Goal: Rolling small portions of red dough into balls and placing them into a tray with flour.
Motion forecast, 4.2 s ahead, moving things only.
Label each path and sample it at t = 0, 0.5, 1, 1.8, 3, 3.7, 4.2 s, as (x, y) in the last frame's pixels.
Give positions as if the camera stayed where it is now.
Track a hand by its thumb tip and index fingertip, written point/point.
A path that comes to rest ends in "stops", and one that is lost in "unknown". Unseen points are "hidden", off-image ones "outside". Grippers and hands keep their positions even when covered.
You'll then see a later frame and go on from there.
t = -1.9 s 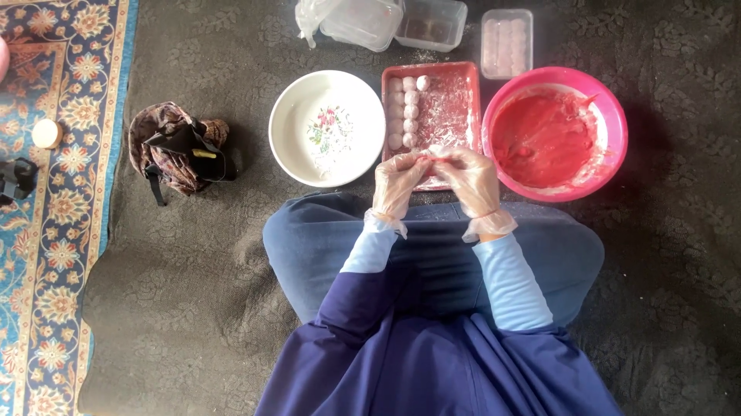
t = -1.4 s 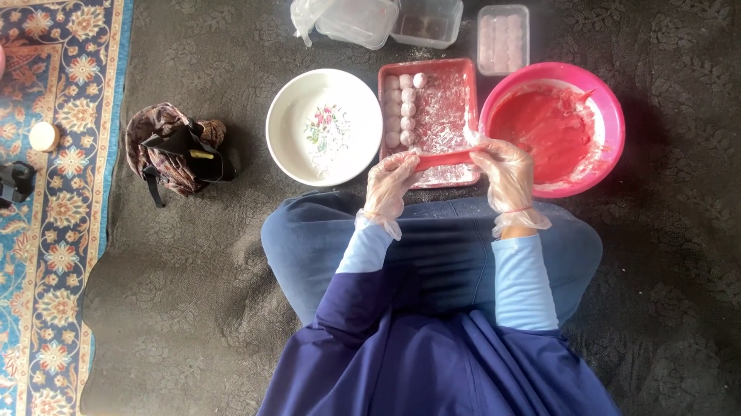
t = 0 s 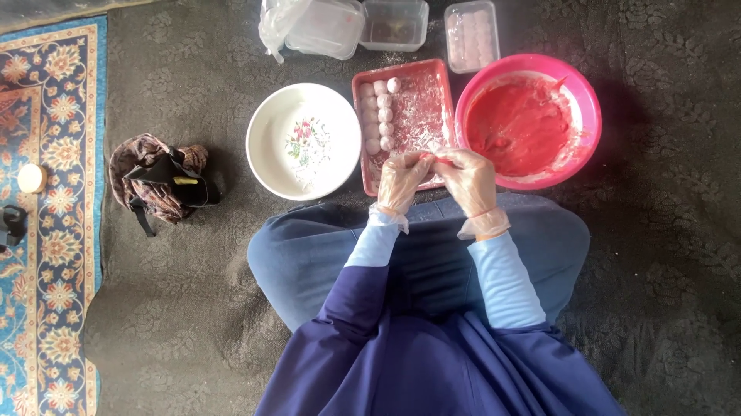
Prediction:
small piece of red dough: (432, 158) (436, 159) (424, 148) (414, 165) (416, 154) (412, 166) (425, 163)
left hand: (431, 157)/(433, 152) (418, 155)/(416, 152) (430, 153)/(427, 144) (418, 164)/(416, 159) (427, 160)/(420, 148) (417, 163)/(415, 157) (409, 160)/(406, 156)
right hand: (426, 164)/(432, 154) (455, 157)/(461, 146) (435, 166)/(432, 135) (421, 173)/(415, 160) (429, 173)/(424, 139) (417, 173)/(407, 162) (443, 163)/(446, 150)

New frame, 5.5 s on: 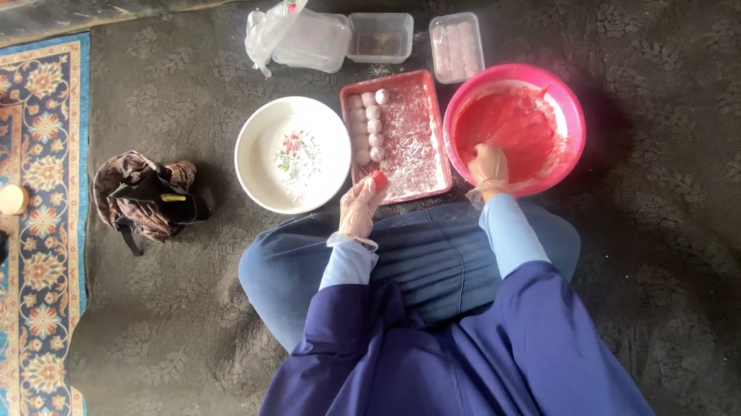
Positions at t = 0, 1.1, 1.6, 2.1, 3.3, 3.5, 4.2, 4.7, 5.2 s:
small piece of red dough: (379, 180) (378, 180) (389, 179) (397, 186) (401, 195) (400, 193) (382, 178) (384, 175) (391, 176)
left hand: (371, 180)/(373, 176) (372, 177)/(373, 175) (383, 172)/(385, 171) (397, 184)/(397, 176) (405, 200)/(407, 196) (402, 197)/(404, 188) (382, 181)/(380, 175) (383, 179)/(383, 173) (388, 180)/(390, 174)
right hand: (474, 159)/(473, 157) (482, 145)/(480, 148) (500, 153)/(502, 144) (401, 183)/(398, 176) (403, 204)/(400, 193) (407, 195)/(407, 189) (484, 155)/(486, 142) (479, 151)/(488, 148) (436, 169)/(441, 149)

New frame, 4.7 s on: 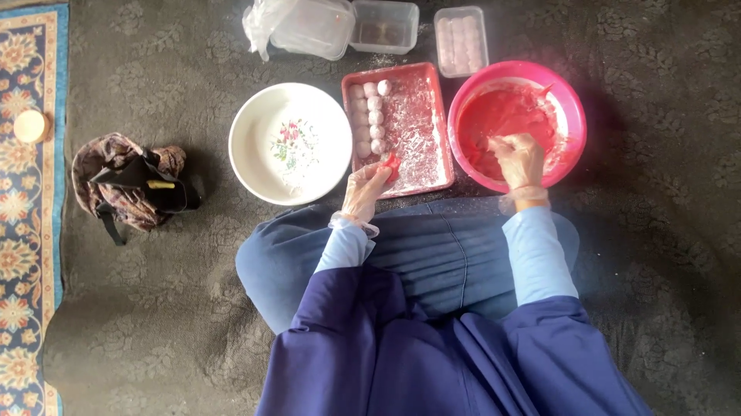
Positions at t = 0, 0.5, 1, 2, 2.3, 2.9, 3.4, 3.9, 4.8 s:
small piece of red dough: (391, 163) (400, 164) (393, 173) (418, 168) (404, 171) (406, 169) (423, 168) (430, 159) (425, 169)
left hand: (391, 168)/(390, 161) (398, 169)/(398, 163) (402, 172)/(400, 170) (398, 168)/(395, 165) (415, 174)/(411, 163) (410, 174)/(409, 167) (405, 165)/(401, 162) (422, 159)/(416, 152) (426, 163)/(422, 162)
right hand: (486, 142)/(496, 139) (446, 158)/(451, 138) (398, 181)/(396, 179) (433, 166)/(436, 157) (411, 187)/(408, 155) (410, 178)/(403, 165) (440, 164)/(442, 152) (449, 158)/(445, 138) (432, 175)/(428, 161)

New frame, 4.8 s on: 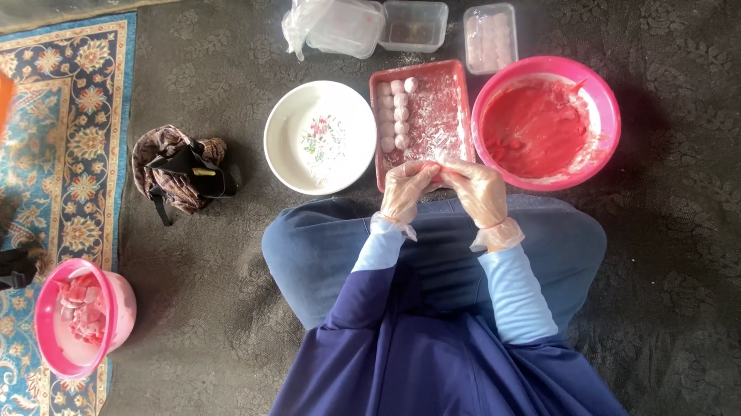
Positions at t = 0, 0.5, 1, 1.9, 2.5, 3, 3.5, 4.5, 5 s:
left hand: (439, 166)/(436, 165) (424, 165)/(423, 165) (417, 160)/(416, 160) (441, 177)/(437, 173) (423, 167)/(421, 167) (429, 164)/(429, 159) (438, 173)/(434, 165) (421, 170)/(420, 168) (432, 166)/(425, 162)
right hand: (445, 177)/(441, 164) (463, 174)/(467, 161) (461, 168)/(467, 155) (431, 182)/(427, 167) (466, 182)/(469, 165) (443, 177)/(445, 149) (425, 184)/(429, 154) (472, 176)/(474, 164) (453, 173)/(458, 150)

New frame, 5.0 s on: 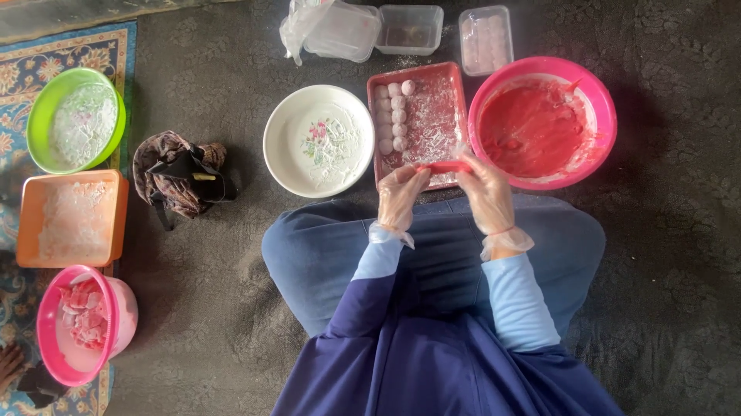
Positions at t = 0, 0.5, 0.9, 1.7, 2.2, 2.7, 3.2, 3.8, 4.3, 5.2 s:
small piece of red dough: (443, 168) (436, 176) (433, 176) (453, 166) (455, 167) (456, 168) (469, 169) (472, 160) (458, 170) (475, 171)
left hand: (430, 167)/(423, 164) (434, 172)/(432, 165) (437, 181)/(432, 175) (438, 165)/(433, 160) (459, 166)/(454, 157) (454, 166)/(450, 163) (452, 162)/(447, 160) (472, 164)/(461, 148) (472, 170)/(464, 158) (455, 169)/(448, 164)
right hand: (450, 173)/(454, 151) (432, 186)/(448, 150) (440, 186)/(439, 169) (468, 169)/(473, 153) (451, 179)/(460, 144) (460, 176)/(465, 159) (484, 166)/(491, 155) (475, 176)/(480, 142) (447, 185)/(454, 154) (492, 169)/(497, 158)

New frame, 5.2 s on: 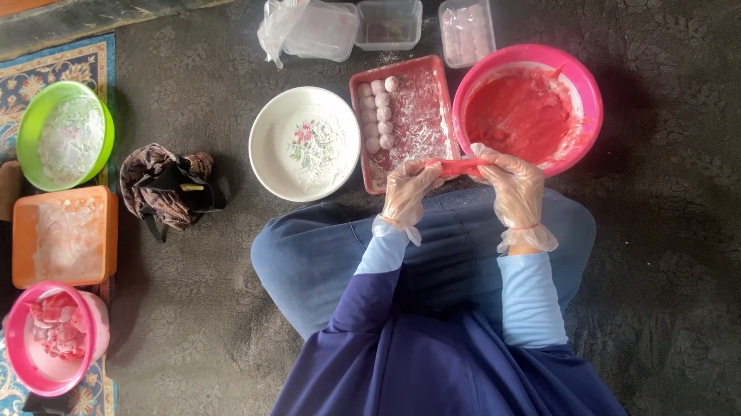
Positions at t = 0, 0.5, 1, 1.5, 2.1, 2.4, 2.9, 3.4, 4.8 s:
small piece of red dough: (459, 168) (441, 161) (442, 165) (431, 175) (431, 195) (443, 169) (432, 191) (441, 182) (441, 182)
left hand: (440, 167)/(433, 162) (445, 162)/(443, 152) (412, 157)/(448, 155) (402, 164)/(449, 152) (402, 161)/(447, 147) (411, 169)/(438, 147) (429, 202)/(414, 152) (419, 163)/(442, 149) (421, 177)/(441, 147)
right hand: (475, 165)/(480, 154) (460, 184)/(461, 141) (438, 177)/(450, 140) (417, 169)/(424, 127) (409, 218)/(409, 172) (433, 176)/(449, 129) (424, 217)/(427, 156) (433, 201)/(450, 156) (403, 232)/(415, 175)

